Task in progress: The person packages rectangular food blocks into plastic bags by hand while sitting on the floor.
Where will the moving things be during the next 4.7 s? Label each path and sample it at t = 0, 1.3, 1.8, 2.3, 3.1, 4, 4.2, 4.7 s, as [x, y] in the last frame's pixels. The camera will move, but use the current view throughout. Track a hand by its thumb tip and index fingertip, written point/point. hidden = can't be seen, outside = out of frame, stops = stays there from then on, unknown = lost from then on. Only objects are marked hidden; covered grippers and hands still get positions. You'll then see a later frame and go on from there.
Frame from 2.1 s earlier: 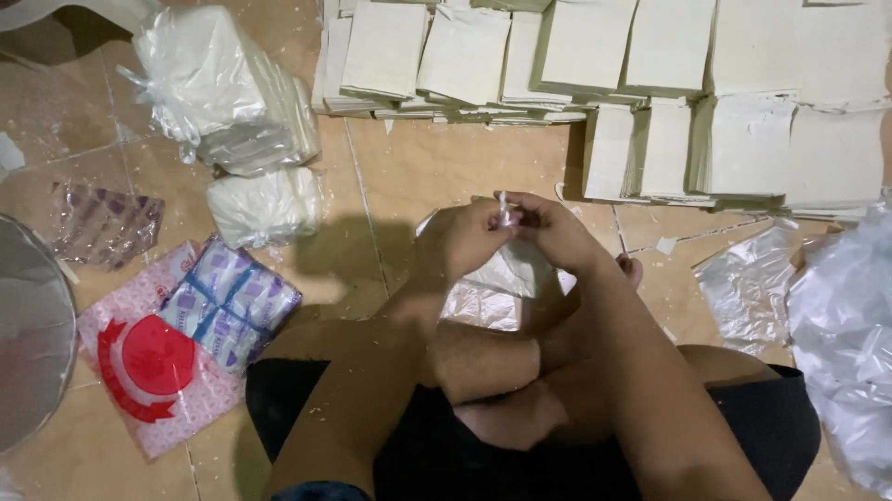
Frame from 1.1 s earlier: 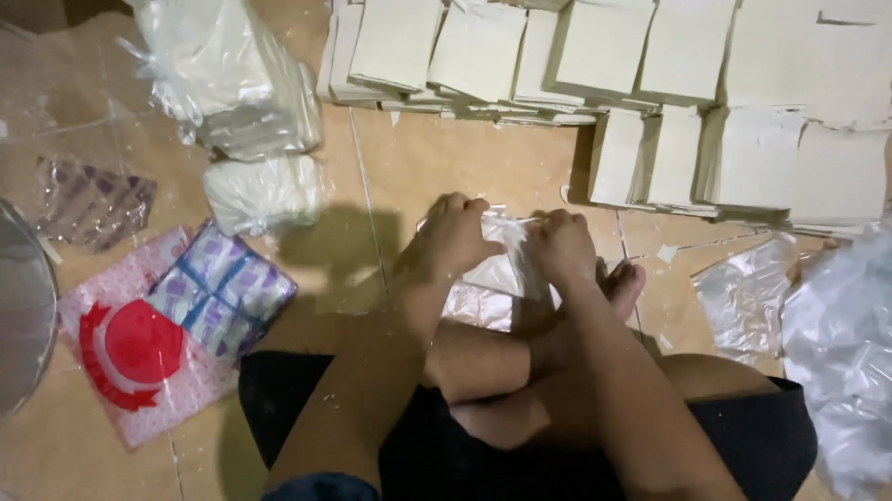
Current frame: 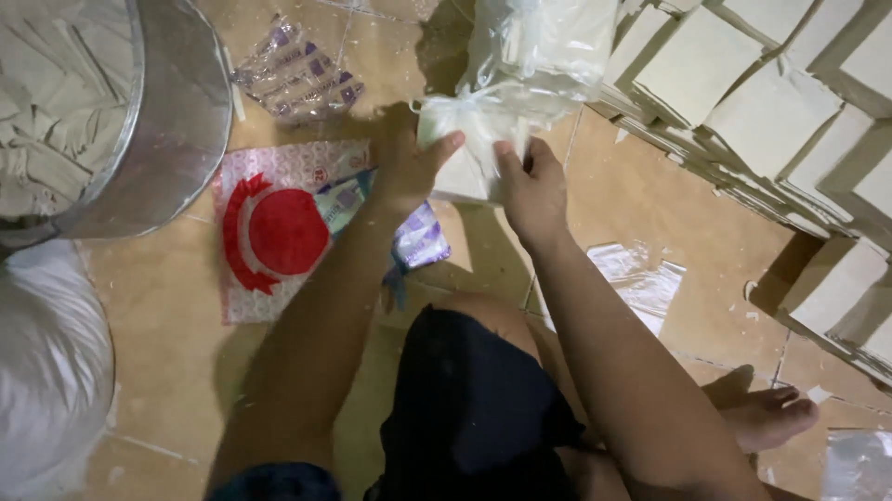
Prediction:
bagged block of pale wrappers: [474, 153] [503, 164] stops
clear plastic bag: [634, 288] [634, 288] [609, 309] [821, 391] [783, 420] [780, 373] [700, 366] [651, 352]
left hand: [465, 125]/[429, 117] [596, 257]/[604, 196] [593, 279]/[589, 264] [805, 357]/outside [888, 388]/outside [726, 304]/[722, 304] [758, 248]/[747, 213] [711, 77]/[670, 43]
right hand: [505, 144]/[513, 147] [647, 297]/[654, 306] [722, 349]/[731, 341] [811, 388]/[817, 387] [767, 407]/[749, 399] [811, 419]/[843, 365] [760, 399]/[744, 378] [712, 393]/[708, 387]

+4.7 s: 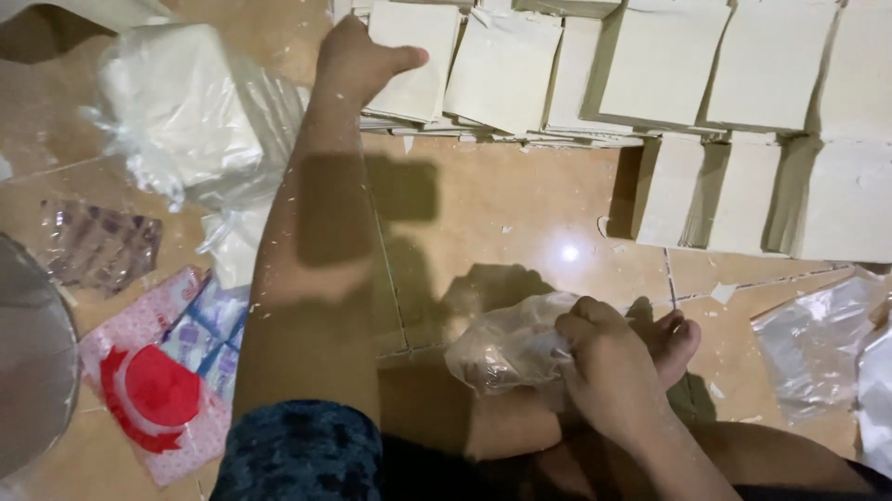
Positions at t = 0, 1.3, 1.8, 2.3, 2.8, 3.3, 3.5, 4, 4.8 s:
clear plastic bag: [511, 344] [615, 451] [555, 367] [488, 340] [528, 334] [512, 389] [527, 391] [540, 359] [539, 332]
block of pale wrappers: [411, 60] outside [537, 371] [507, 258] [535, 325] [514, 386] [524, 388] [537, 363] [534, 334]
left hand: [426, 56]/[381, 39] outside/[545, 491] [552, 370]/[530, 338] [506, 271]/[493, 262] [459, 303]/[465, 278] [500, 303]/[496, 307] [525, 354]/[531, 384] [539, 339]/[534, 331] [538, 340]/[538, 316]
right hand: [580, 361]/[573, 356] [628, 368]/[630, 405] [583, 406]/[605, 417] outside/[517, 490] [572, 354]/[566, 378] [541, 396]/[554, 413] [564, 401]/[544, 383] [548, 324]/[542, 296] [592, 268]/[595, 256]

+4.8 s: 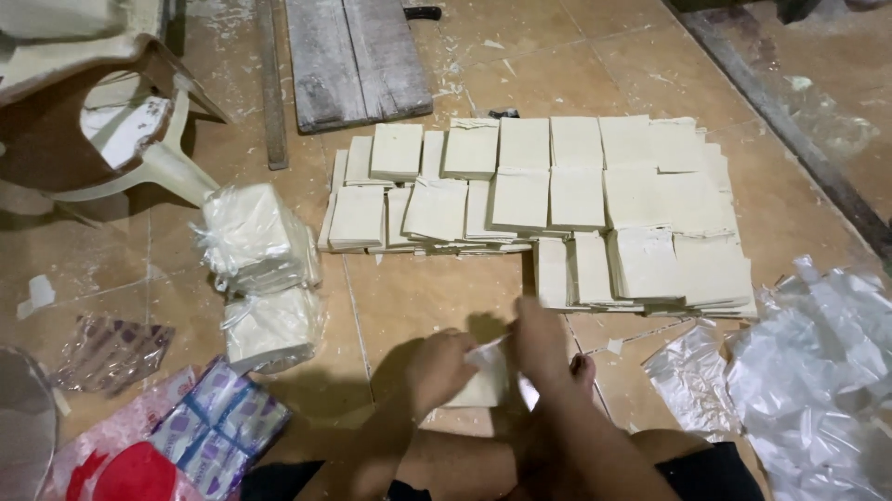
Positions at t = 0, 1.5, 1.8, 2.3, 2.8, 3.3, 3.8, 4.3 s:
clear plastic bag: [481, 376] [466, 364] [470, 362] [472, 364] [484, 374] [472, 362] [473, 349] [297, 321]
block of pale wrappers: [478, 381] [466, 368] [471, 367] [472, 367] [482, 377] [471, 367] [472, 355] [295, 324]
left hand: [477, 373]/[477, 359] [482, 349]/[465, 335] [434, 340]/[432, 336] [478, 333]/[484, 328] [471, 331]/[474, 334] [464, 340]/[453, 326] [481, 338]/[456, 328] [288, 321]/[250, 300]
right hand: [515, 330]/[516, 321] [472, 326]/[478, 339] [513, 327]/[514, 324] [474, 332]/[462, 316] [482, 338]/[474, 325] [501, 332]/[506, 333] [473, 345]/[488, 341] [284, 292]/[344, 289]

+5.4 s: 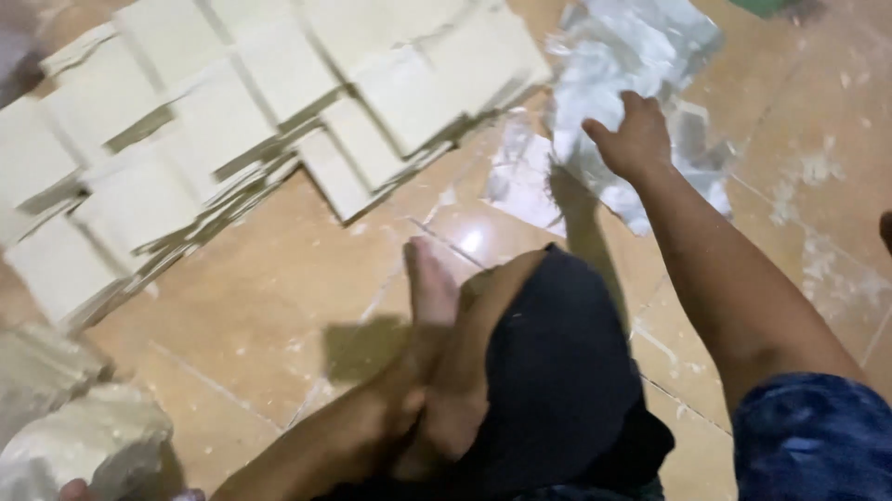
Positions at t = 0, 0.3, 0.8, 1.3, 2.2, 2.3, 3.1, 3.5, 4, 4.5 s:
bunch of clear plastic bags: [613, 118] [613, 118] [613, 114] [372, 229] [307, 318] [320, 319] [337, 300] [339, 282] [338, 323] [310, 310]
clear plastic bag: hidden hidden hidden hidden hidden hidden [280, 246] [284, 226] [226, 244] [286, 303]
left hand: [424, 289]/[426, 249] [359, 312]/[332, 265] [406, 256]/[382, 216] [348, 235]/[325, 207] [243, 302]/[234, 302] [287, 298]/[240, 287] [285, 284]/[270, 280] [293, 247]/[276, 248] [225, 266]/[219, 269] [219, 341]/[225, 336]
right hand: [580, 123]/[618, 90] [609, 140]/[659, 89] [646, 107]/[646, 120] [351, 212]/[357, 215] [310, 341]/[319, 310] [319, 334]/[321, 305] [359, 311]/[357, 291] [367, 305]/[367, 275] [332, 283]/[345, 264] [311, 283]/[304, 262]

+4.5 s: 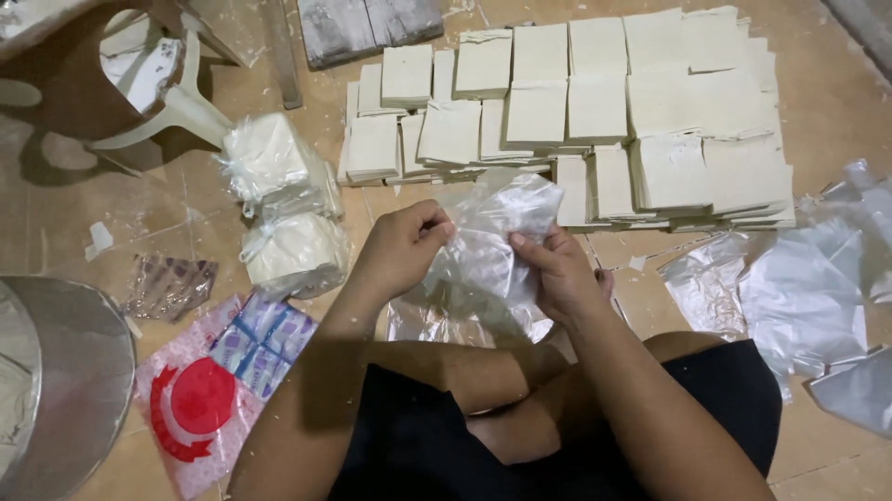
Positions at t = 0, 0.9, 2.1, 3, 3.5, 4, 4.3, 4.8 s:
clear plastic bag: [495, 237] [455, 211] [526, 252] [479, 262] [480, 268] [480, 272] [484, 286] [510, 284]
block of pale wrappers with ragged edge: [449, 132] [449, 132] [449, 132] [449, 132] [458, 134] [455, 127] [420, 134] [465, 234]
left hand: [450, 229]/[450, 230] [455, 186]/[470, 204] [503, 271]/[503, 268] [430, 123]/[412, 123] [453, 123]/[413, 120] [454, 123]/[438, 118] [422, 135]/[398, 115] [488, 270]/[433, 220]
right hand: [516, 237]/[517, 222] [516, 238]/[473, 255] [501, 251]/[505, 261] [508, 277]/[522, 281] [497, 261]/[506, 277] [495, 271]/[514, 275] [505, 254]/[509, 258] [536, 228]/[532, 244]

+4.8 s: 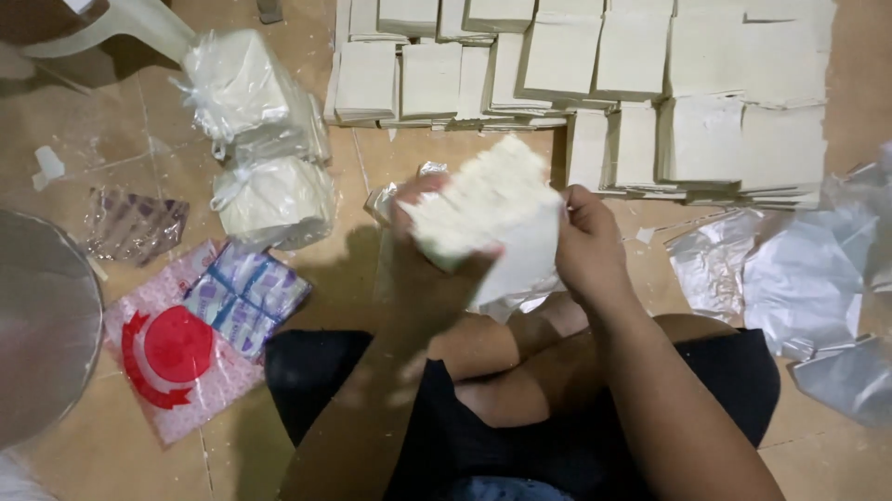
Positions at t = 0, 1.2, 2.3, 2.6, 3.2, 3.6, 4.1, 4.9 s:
clear plastic bag: [519, 257] [481, 228] [481, 263] [493, 269] [492, 258] [499, 242] [489, 239] [492, 252]
block of pale wrappers with ragged edge: [481, 206] [488, 219] [478, 284] [492, 281] [487, 262] [493, 241] [487, 236] [492, 248]
left hand: [503, 250]/[443, 185] [457, 216]/[448, 197] [498, 243]/[497, 237] [488, 246]/[492, 245] [497, 216]/[501, 226] [491, 266]/[476, 199] [509, 247]/[485, 207] [487, 228]/[479, 221]
right hand: [554, 198]/[547, 216] [494, 246]/[494, 257] [496, 228]/[480, 193] [504, 242]/[493, 214] [511, 224]/[508, 229] [524, 220]/[536, 204] [502, 211]/[507, 210] [516, 218]/[516, 218]

